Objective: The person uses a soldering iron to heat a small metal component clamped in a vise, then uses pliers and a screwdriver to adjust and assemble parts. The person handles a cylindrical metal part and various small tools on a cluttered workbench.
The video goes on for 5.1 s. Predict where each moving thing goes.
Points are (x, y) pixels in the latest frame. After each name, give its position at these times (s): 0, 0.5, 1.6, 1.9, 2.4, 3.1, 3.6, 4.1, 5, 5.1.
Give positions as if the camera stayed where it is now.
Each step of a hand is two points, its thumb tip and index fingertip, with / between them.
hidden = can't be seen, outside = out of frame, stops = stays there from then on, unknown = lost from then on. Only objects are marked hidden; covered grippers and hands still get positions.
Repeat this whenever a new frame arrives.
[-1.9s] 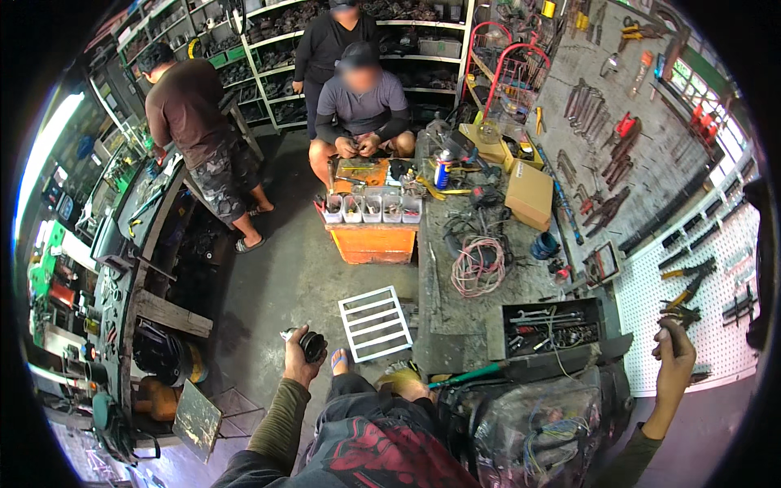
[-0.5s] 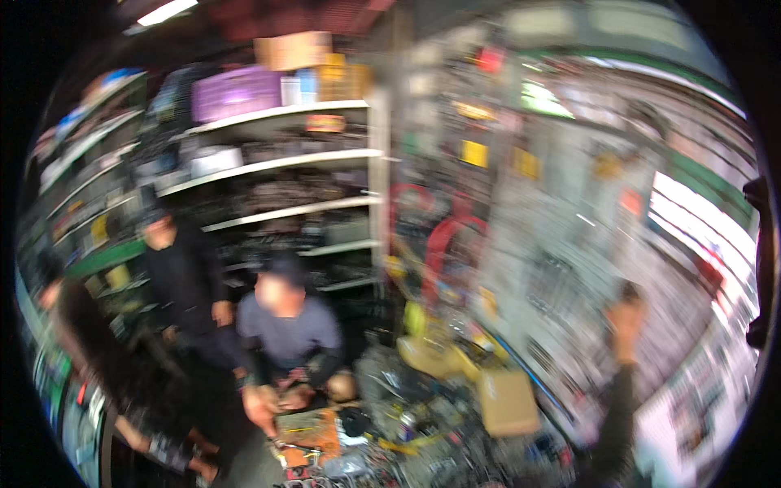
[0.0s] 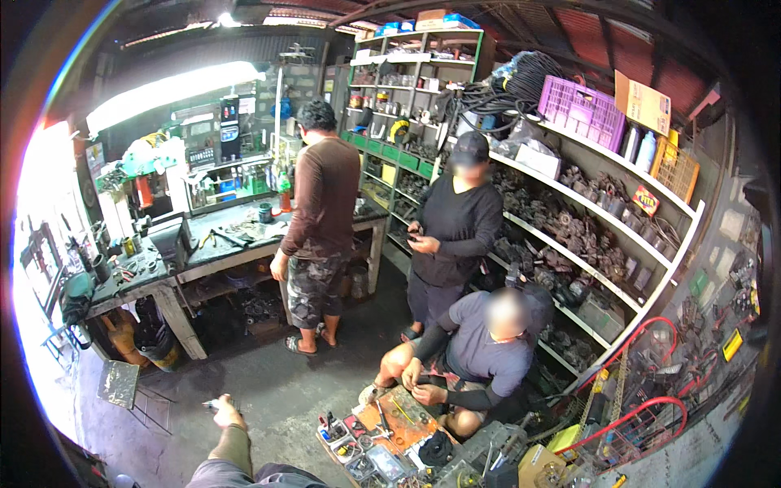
black cylindrical metal pulley part: (220, 403) (217, 423) hidden hidden hidden (149, 274) (140, 263) (144, 262) (149, 270) (150, 271)
blue-handled screwdriver: hidden hidden (205, 381) (186, 358) (169, 317) (156, 270) (144, 264) stops
left hand: (225, 393)/(228, 402) (221, 411)/(225, 422) (127, 364)/(133, 365) (156, 394)/(160, 395) (143, 318)/(150, 319) (145, 265)/(151, 267) (139, 254)/(144, 256) (143, 254)/(147, 255) (148, 260)/(152, 262) (148, 262)/(152, 265)

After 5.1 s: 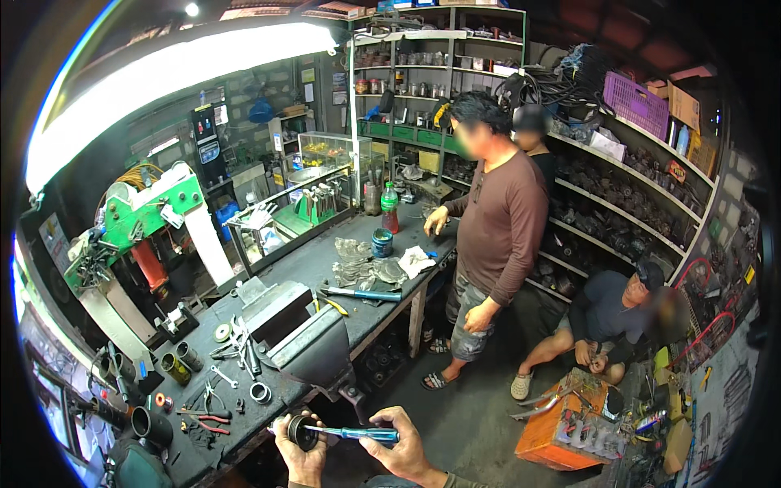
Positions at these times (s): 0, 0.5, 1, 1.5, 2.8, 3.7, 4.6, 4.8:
black cylindrical metal pulley part: (303, 429) (295, 439) (285, 454) (287, 450) (288, 438) (285, 441) (261, 462) (256, 470)
blue-handled screwdriver: (351, 433) (333, 434) (306, 445) (302, 441) (307, 427) (326, 444) (267, 476) (258, 482)
left hand: (283, 416)/(294, 415) (272, 425)/(283, 426) (263, 440)/(277, 439) (265, 435)/(278, 434) (264, 427)/(283, 422) (261, 431)/(276, 426) (240, 457)/(251, 454) (233, 467)/(244, 463)
right hand: (366, 432)/(371, 422) (351, 437)/(355, 421) (316, 450)/(322, 425) (312, 455)/(318, 428) (323, 431)/(325, 407) (344, 437)/(351, 432) (291, 467)/(279, 444) (280, 474)/(269, 449)

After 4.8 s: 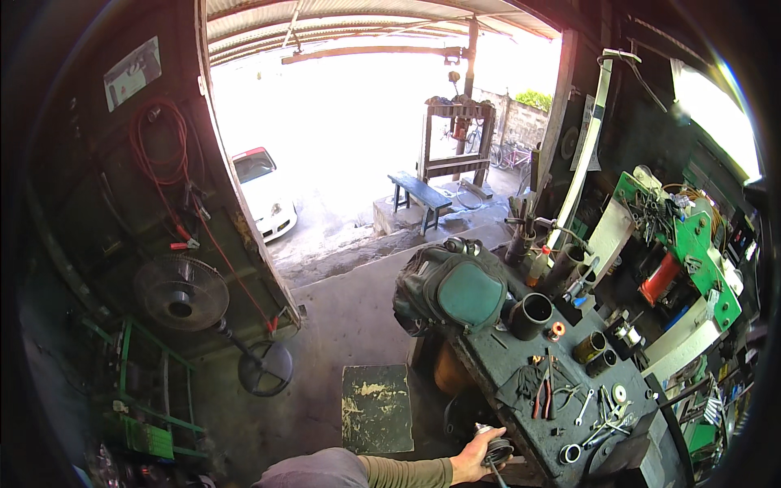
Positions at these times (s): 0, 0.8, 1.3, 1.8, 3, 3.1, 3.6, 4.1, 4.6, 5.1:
black cylindrical metal pulley part: (497, 453) (536, 421) (543, 400) (548, 402) (551, 403) (549, 406) (548, 405) (549, 401) stops
blue-handled screwdriver: (499, 479) (576, 454) (585, 429) (589, 434) (582, 438) (580, 443) (581, 443) (589, 434) (581, 429) (580, 429)
left hand: (503, 429)/(505, 440) (536, 394)/(547, 410) (547, 374)/(556, 389) (559, 376)/(560, 398) (560, 384)/(562, 398) (559, 384)/(561, 398) (560, 384)/(563, 397) (558, 379)/(561, 393) stops
right hand: outside (574, 465)/(592, 451) (583, 445)/(597, 435) (583, 442)/(600, 440) (582, 453)/(595, 451) (581, 454)/(593, 451) (581, 453)/(591, 448) (586, 443)/(594, 440) (582, 439)/(591, 436) (570, 435)/(589, 431)

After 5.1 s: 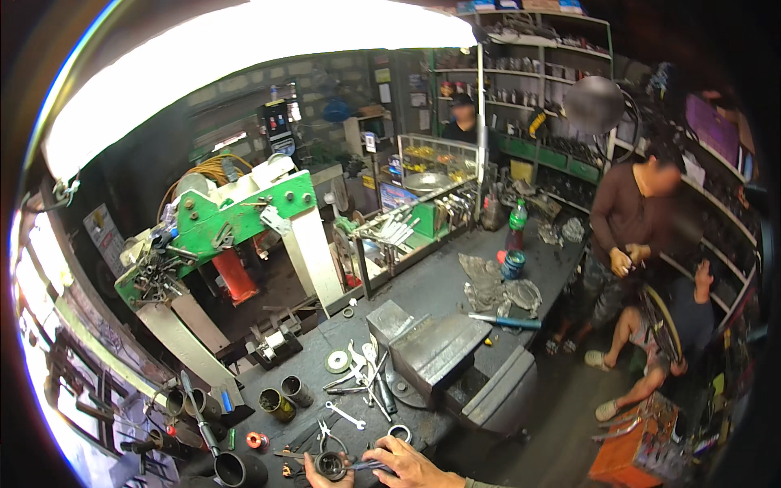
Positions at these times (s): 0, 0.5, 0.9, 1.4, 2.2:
black cylindrical metal pulley part: (333, 465) (329, 459) (340, 457) (345, 457) (352, 457)
blue-handled screwdriver: (367, 465) (380, 454) (383, 455) (383, 460) (388, 451)
left hand: (307, 453)/(324, 449) (310, 447)/(321, 440) (312, 439)/(333, 440) (311, 444)/(334, 441) (318, 444)/(348, 443)
right hand: (374, 477)/(371, 453) (372, 460)/(378, 440) (389, 466)/(391, 441) (397, 467)/(400, 444) (405, 454)/(410, 444)

